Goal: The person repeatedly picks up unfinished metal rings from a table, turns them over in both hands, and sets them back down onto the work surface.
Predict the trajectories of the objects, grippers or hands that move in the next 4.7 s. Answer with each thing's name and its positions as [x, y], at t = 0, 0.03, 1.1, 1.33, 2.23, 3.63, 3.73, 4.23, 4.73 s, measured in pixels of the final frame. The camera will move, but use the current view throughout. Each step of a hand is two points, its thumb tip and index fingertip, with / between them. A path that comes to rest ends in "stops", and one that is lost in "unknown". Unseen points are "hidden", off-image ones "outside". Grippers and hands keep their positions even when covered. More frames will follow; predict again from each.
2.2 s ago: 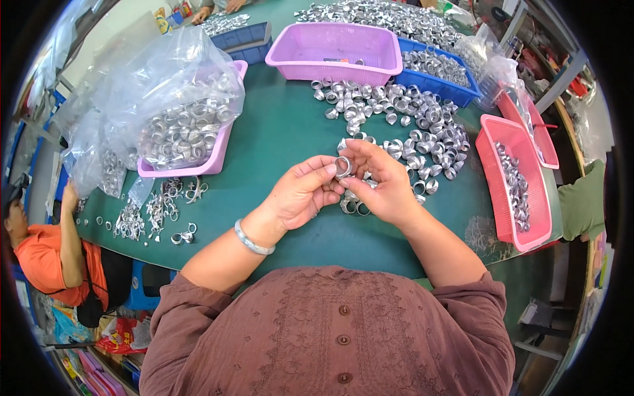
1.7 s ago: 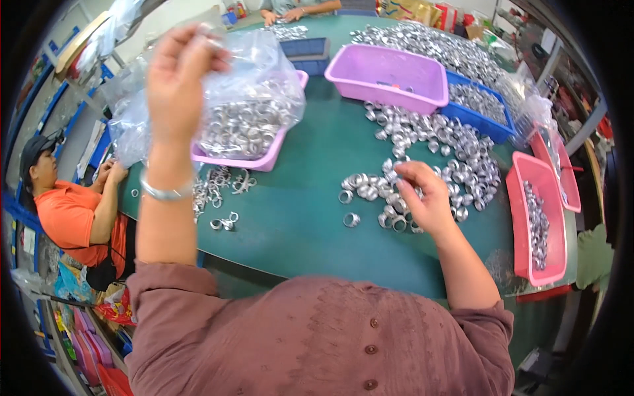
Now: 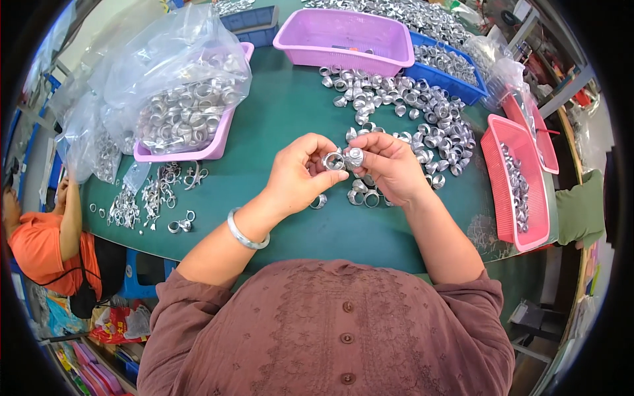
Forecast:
silver metal ring: hidden hidden hidden hidden hidden hidden hidden [315, 171] [334, 161]
left hand: [340, 176]/[335, 149] [340, 177]/[336, 151] [335, 172]/[340, 148] [329, 162]/[340, 146] [311, 149]/[330, 135] [301, 155]/[297, 135] [308, 164]/[298, 146] [323, 172]/[319, 159] [330, 173]/[329, 144]
right hand: [360, 154]/[353, 145] [360, 155]/[353, 145] [361, 164]/[349, 143] [364, 162]/[349, 141] [374, 149]/[356, 135] [333, 175]/[335, 159] [330, 178]/[334, 165] [342, 176]/[341, 174] [352, 164]/[344, 159]

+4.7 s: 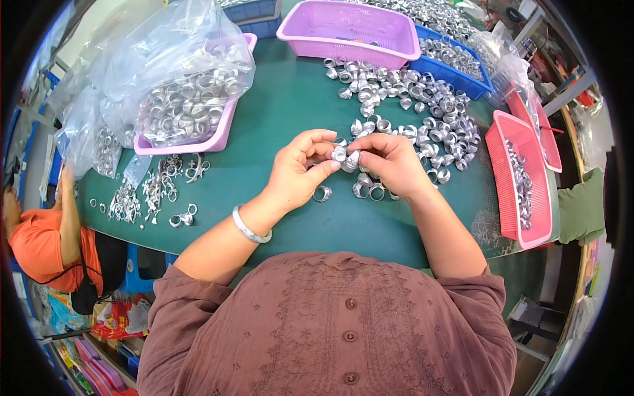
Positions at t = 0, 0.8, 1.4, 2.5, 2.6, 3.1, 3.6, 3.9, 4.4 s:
silver metal ring: [339, 153] [342, 154] [338, 151] [326, 147] [322, 150] [311, 150] [310, 154] [308, 164] hidden
silver metal ring: [351, 161] [361, 154] [358, 155] [362, 151] [360, 148] [366, 144] [367, 137] hidden hidden
left hand: [335, 165]/[334, 136] [339, 166]/[337, 134] [334, 154]/[341, 136] [323, 149]/[333, 132] [321, 149]/[329, 132] [299, 136]/[330, 134] [298, 126]/[338, 134] [307, 152]/[321, 141] [157, 3]/outside
right hand: [358, 157]/[350, 151] [360, 150]/[352, 146] [358, 151]/[350, 147] [365, 155]/[350, 135] [366, 149]/[350, 134] [377, 131]/[351, 141] [366, 139]/[357, 132] [345, 162]/[346, 135] [371, 132]/[354, 122]

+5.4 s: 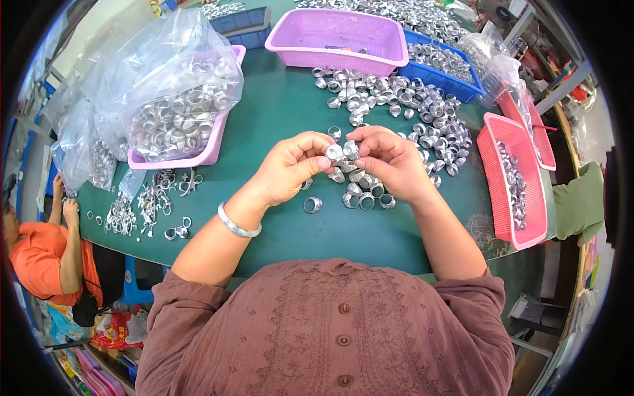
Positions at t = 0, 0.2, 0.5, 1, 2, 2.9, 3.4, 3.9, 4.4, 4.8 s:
silver metal ring: [334, 152] [336, 158] [335, 155] [334, 156] [325, 153] [326, 164] [319, 148] [311, 147] [253, 105] [183, 64]
left hand: [328, 161]/[334, 154] [331, 166]/[337, 160] [330, 162]/[338, 142] [322, 152]/[342, 147] [324, 153]/[329, 145] [332, 172]/[333, 152] [309, 141]/[332, 141] [300, 139]/[327, 144] [224, 99]/[259, 91] [161, 67]/[191, 56]
right hand: [359, 161]/[363, 159] [360, 167]/[361, 162] [359, 169]/[360, 155] [359, 166]/[355, 140] [374, 148]/[349, 138] [449, 45]/[449, 50] [348, 176]/[343, 156] [345, 178]/[339, 171] [350, 184]/[340, 181] [349, 180]/[338, 178]

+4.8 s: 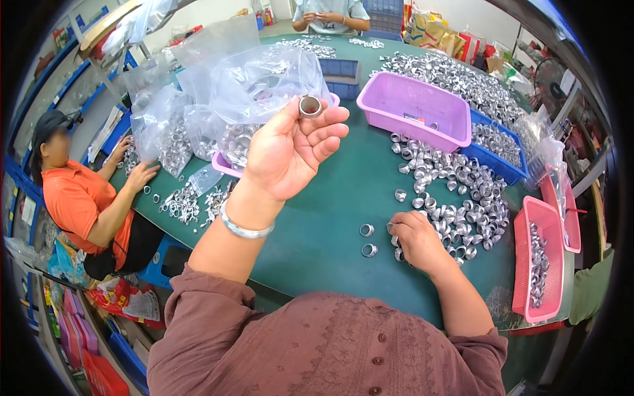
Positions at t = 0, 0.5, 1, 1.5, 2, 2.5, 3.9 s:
silver metal ring: [310, 106] [233, 37] hidden hidden hidden hidden hidden
silver metal ring: hidden hidden [405, 212] [399, 211] [400, 218] [395, 209] [387, 210]
silver metal ring: hidden hidden [415, 226] [412, 226] [412, 219] [420, 214] [412, 213]
left hand: [288, 99]/[320, 104] [223, 32]/[251, 36] [397, 216]/[397, 200] [402, 217]/[406, 208] [399, 228]/[401, 209] [394, 213]/[398, 201] [389, 219]/[395, 201]
right hand: [402, 236]/[394, 233] [407, 229]/[400, 224] [413, 222]/[414, 214] [412, 221]/[412, 212] [413, 216]/[411, 207] [417, 213]/[413, 205] [414, 220]/[407, 201]

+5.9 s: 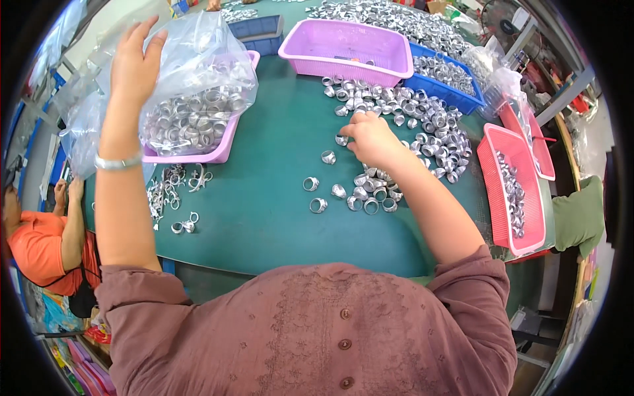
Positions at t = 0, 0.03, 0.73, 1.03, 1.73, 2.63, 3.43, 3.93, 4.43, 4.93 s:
silver metal ring: [328, 156] [328, 156] [338, 158] [341, 166] [335, 160] [334, 158] [329, 157] [330, 166] stops
silver metal ring: [342, 140] [342, 140] [359, 150] [356, 164] [363, 157] stops
left hand: [158, 31]/[157, 13] [168, 28]/[168, 9] [335, 166]/[336, 161] [338, 173]/[341, 168] [328, 156]/[344, 147] [324, 155]/[341, 149] [324, 153]/[332, 150] [334, 174]/[338, 149] [333, 177]/[337, 143] [330, 163]/[338, 157]
right hand: [353, 141]/[345, 132] [355, 143]/[347, 133] [363, 159]/[361, 143] [361, 173]/[353, 148] [375, 157]/[357, 149] [378, 153]/[357, 147] [376, 150]/[363, 145] [362, 168]/[369, 127] [361, 169]/[369, 127] [375, 150]/[360, 140]

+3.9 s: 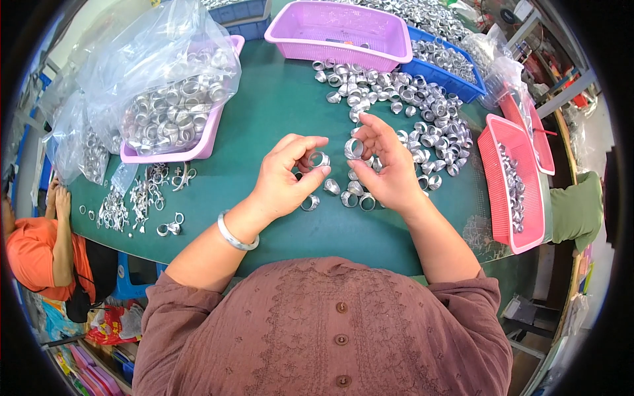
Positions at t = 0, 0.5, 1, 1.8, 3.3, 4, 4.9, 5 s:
silver metal ring: [354, 148] [353, 149] [351, 146] [340, 164] hidden hidden hidden hidden
silver metal ring: [300, 178] [300, 178] [300, 178] [300, 178] [300, 178] [300, 178] [333, 140] [336, 143]
silver metal ring: hidden hidden hidden hidden hidden [372, 132] [359, 137] [361, 139]
left hand: [323, 170]/[325, 143] [321, 173]/[324, 136] [317, 159]/[326, 151] [333, 165]/[333, 165] [165, 58]/[185, 24] [310, 89]/[314, 71] [339, 148]/[336, 137] [342, 156]/[332, 131]
right hand: [353, 163]/[360, 117] [351, 164]/[360, 118] [368, 142]/[350, 132] [352, 153]/[338, 151] [444, 50]/[448, 46] [375, 140]/[373, 126] [370, 149]/[360, 126] [370, 151]/[363, 126]

